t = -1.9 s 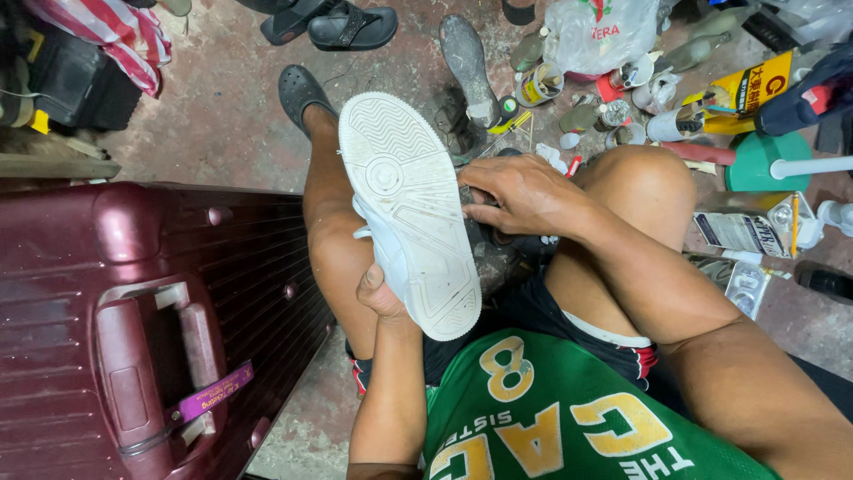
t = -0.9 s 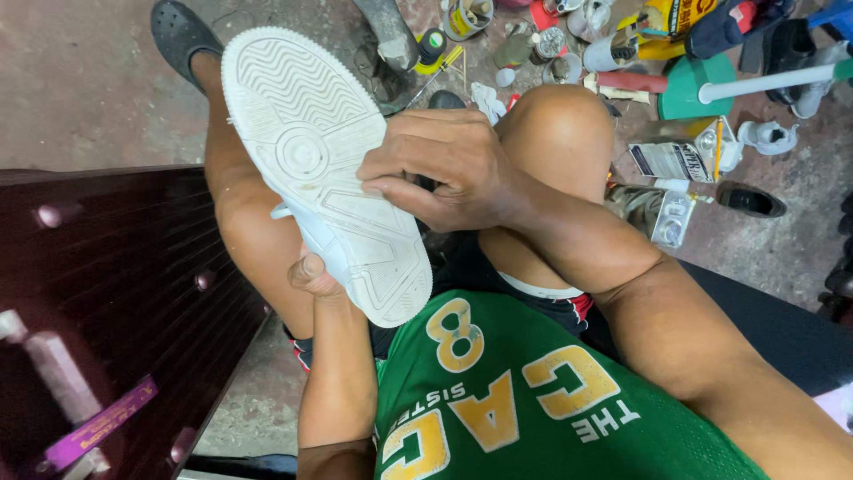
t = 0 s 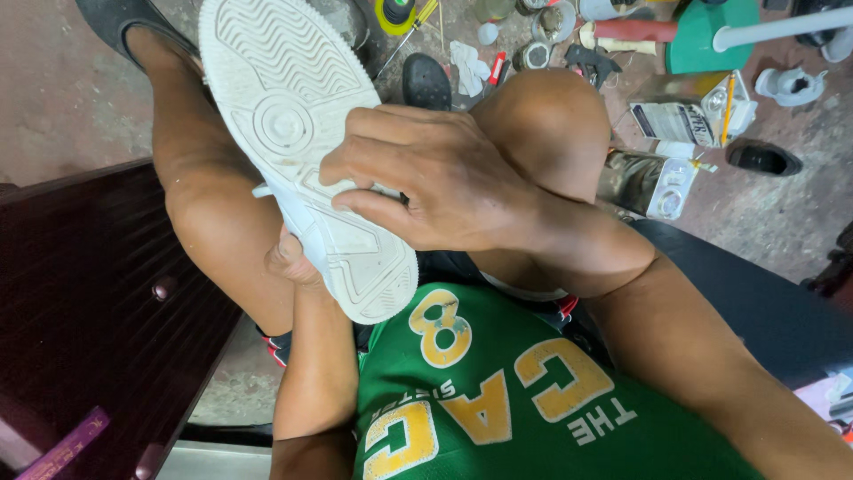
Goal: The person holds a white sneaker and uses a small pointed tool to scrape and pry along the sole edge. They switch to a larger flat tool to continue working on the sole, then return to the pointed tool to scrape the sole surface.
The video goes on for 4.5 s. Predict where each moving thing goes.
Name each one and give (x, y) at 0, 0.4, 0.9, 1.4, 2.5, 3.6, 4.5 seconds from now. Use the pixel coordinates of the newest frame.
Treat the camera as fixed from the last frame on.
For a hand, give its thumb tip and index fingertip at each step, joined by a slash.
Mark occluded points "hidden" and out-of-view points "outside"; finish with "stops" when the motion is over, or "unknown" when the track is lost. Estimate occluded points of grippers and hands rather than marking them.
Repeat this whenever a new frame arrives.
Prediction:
white sneaker: (307, 157) (290, 150) (264, 174) (272, 164) (292, 143) (287, 215) (314, 270)
wooden-handled pointed tool: hidden hidden hidden (506, 126) (540, 125) (468, 279) (411, 267)
small gray tip cap: hidden hidden hidden hidden hidden (469, 235) (366, 273)
left hand: (293, 243)/(298, 145) (283, 219)/(295, 133) (323, 162)/(349, 107) (305, 145)/(339, 101) (275, 203)/(309, 130) (323, 289)/(304, 185) (315, 337)/(277, 292)
right hand: (345, 205)/(335, 179) (343, 217)/(307, 163) (534, 67)/(538, 53) (472, 159)/(471, 165) (537, 111)/(533, 121) (407, 358)/(419, 220) (400, 296)/(413, 258)

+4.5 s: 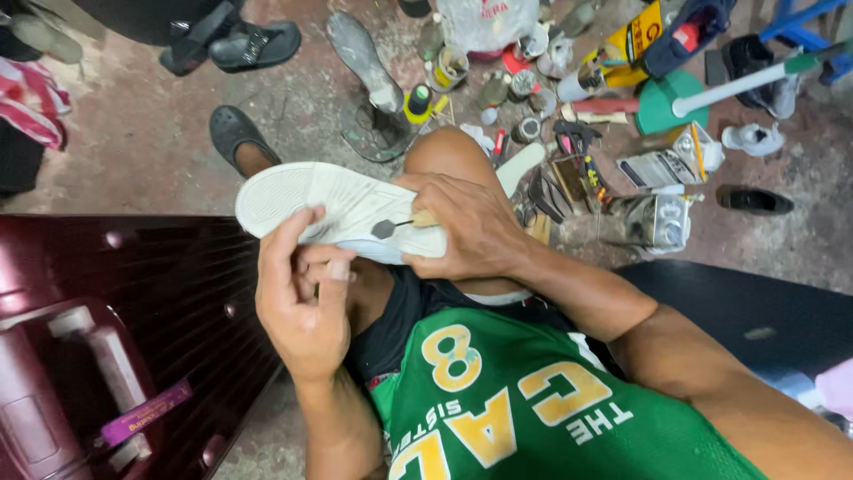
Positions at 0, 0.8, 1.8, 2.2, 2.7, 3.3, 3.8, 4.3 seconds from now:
white sneaker: (344, 213) (317, 215) (323, 220) (311, 220) (302, 226) (299, 229) (294, 231) (295, 234)
wooden-handled pointed tool: (420, 220) (404, 235) (409, 212) (401, 233) (392, 236) (386, 237) (379, 238) (378, 239)
left hand: (344, 256)/(316, 218) (169, 208)/(183, 207) (227, 222)/(249, 213) (217, 225)/(240, 221) (207, 227)/(236, 223) (205, 228)/(230, 221) (191, 235)/(214, 225) (191, 237)/(216, 225)
right hand: (413, 255)/(421, 210) (405, 259)/(409, 218) (415, 220)/(403, 205) (408, 250)/(381, 222) (404, 256)/(377, 233) (404, 260)/(369, 237) (393, 260)/(359, 239) (393, 261)/(361, 240)

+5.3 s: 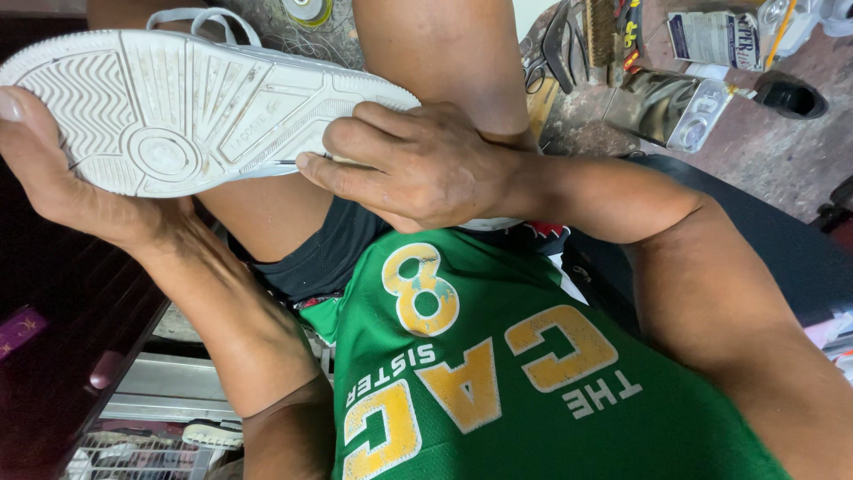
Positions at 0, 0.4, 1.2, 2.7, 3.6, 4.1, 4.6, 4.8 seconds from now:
white sneaker: (204, 112) (214, 112) (221, 115) stops
wooden-handled pointed tool: (333, 159) (332, 161) (328, 154) (346, 171) (342, 165) stops
left hand: (7, 119)/(67, 97) (21, 109)/(91, 102) (25, 109)/(90, 89) (97, 122)/(100, 96) (98, 129)/(100, 97) (80, 136)/(80, 102) (108, 131)/(78, 102) (94, 129)/(93, 97)
right hand: (357, 187)/(308, 161) (355, 192)/(303, 159) (381, 174)/(339, 151) (400, 185)/(356, 165) (392, 197)/(349, 165) (393, 183)/(357, 164) (397, 198)/(359, 163) (392, 197)/(350, 163)

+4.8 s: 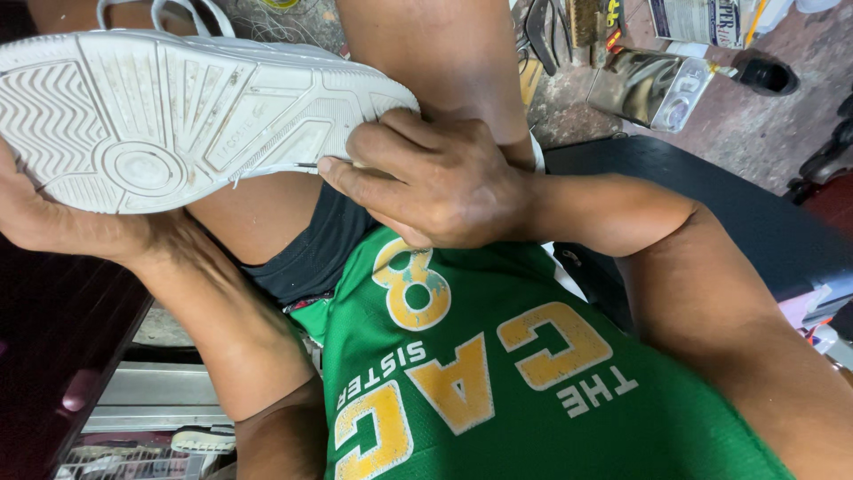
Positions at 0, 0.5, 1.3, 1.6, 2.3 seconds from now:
white sneaker: (191, 117) (175, 109) (176, 107) (179, 113) (182, 117)
left hand: (42, 132)/(38, 95) outside/(42, 79) (27, 118)/(47, 75) (27, 126)/(54, 87) (59, 124)/outside
right hand: (377, 196)/(331, 163) (362, 180)/(316, 157) (370, 187)/(336, 160) (374, 199)/(329, 162) (366, 181)/(329, 161)

